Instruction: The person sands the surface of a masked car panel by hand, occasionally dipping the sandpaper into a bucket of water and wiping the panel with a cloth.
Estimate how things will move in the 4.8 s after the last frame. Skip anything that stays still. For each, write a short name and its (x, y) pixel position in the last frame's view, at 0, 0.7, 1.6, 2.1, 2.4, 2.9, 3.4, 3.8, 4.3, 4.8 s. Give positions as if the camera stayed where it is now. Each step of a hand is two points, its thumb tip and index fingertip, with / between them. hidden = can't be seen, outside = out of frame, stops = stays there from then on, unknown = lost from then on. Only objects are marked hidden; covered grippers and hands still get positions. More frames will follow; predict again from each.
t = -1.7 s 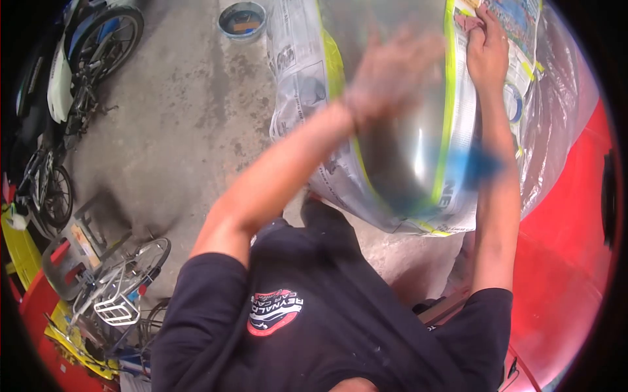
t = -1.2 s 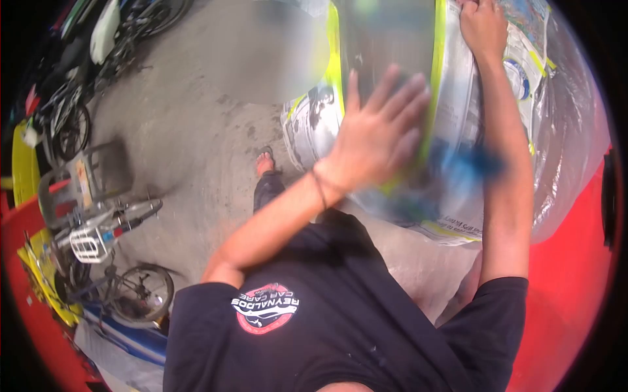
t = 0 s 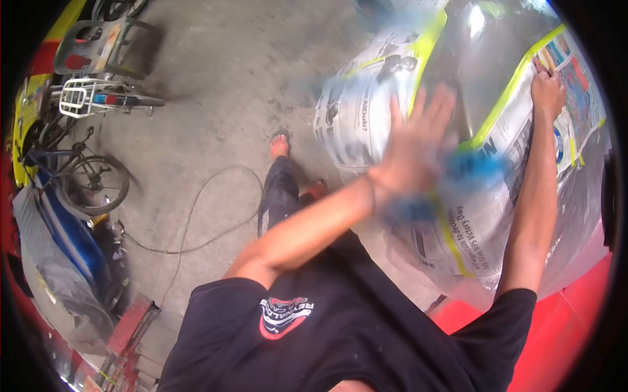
dark sandpaper sheet: (432, 110) (431, 100) (422, 154) (424, 123) (415, 153) (465, 100) hidden hidden hidden hidden
left hand: (450, 152)/(447, 103) (441, 148)/(442, 99) (437, 193)/(437, 144) (434, 171)/(437, 122) (421, 189)/(435, 149) (461, 155)/(483, 117) (487, 71)/(502, 52) (500, 28)/(511, 18) (502, 13)/(510, 7) unknown

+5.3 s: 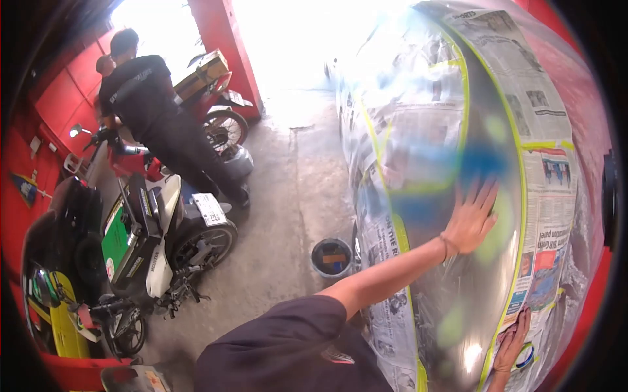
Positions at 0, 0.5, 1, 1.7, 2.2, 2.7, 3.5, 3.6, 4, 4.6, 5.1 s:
dark sandpaper sheet: (477, 196) (488, 158) (494, 123) (481, 157) (469, 182) (461, 207) (463, 243) (464, 266) hidden hidden hidden
left hand: (490, 228)/(493, 193) (503, 210)/(509, 178) (506, 156)/(505, 128) (491, 150)/(490, 120) (481, 197)/(483, 163) (475, 227)/(477, 194) (480, 249)/(470, 221) (481, 273)/(475, 245) (468, 244)/(457, 219) (472, 223)/(463, 197) (477, 215)/(467, 187)

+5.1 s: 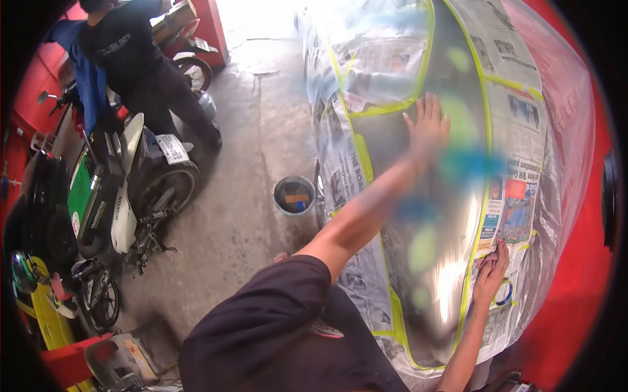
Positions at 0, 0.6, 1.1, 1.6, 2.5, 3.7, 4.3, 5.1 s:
dark sandpaper sheet: hidden hidden hidden hidden (388, 168) (294, 192) (245, 259) hidden
pink cloth: (490, 259) (489, 260) (489, 261) (489, 264) (489, 260) (382, 120) (340, 131) (502, 144)
left hand: (441, 131)/(430, 105) (403, 144)/(390, 129) (403, 133)/(393, 119) (429, 186)/(423, 159) (404, 171)/(390, 150) (287, 205)/(294, 193) (241, 260)/(247, 256) (394, 144)/(381, 129)
right hand: (492, 260)/(502, 241) (493, 261)/(503, 242) (494, 262)/(503, 243) (494, 262)/(503, 244) (494, 261)/(503, 242) (405, 126)/(389, 109) (342, 130)/(338, 125) (508, 158)/(507, 142)

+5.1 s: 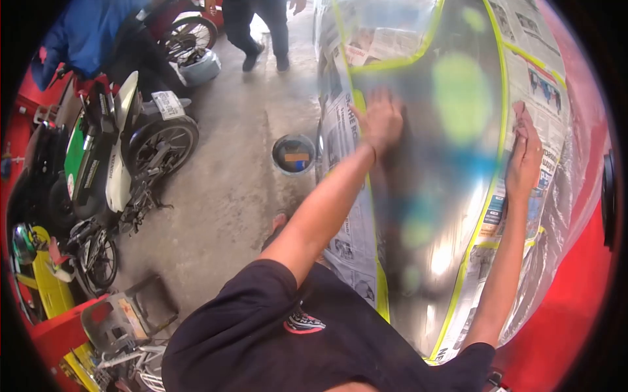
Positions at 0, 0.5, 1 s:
left hand: (395, 101)/(382, 84) (372, 79)/(357, 75) (371, 79)/(357, 72)

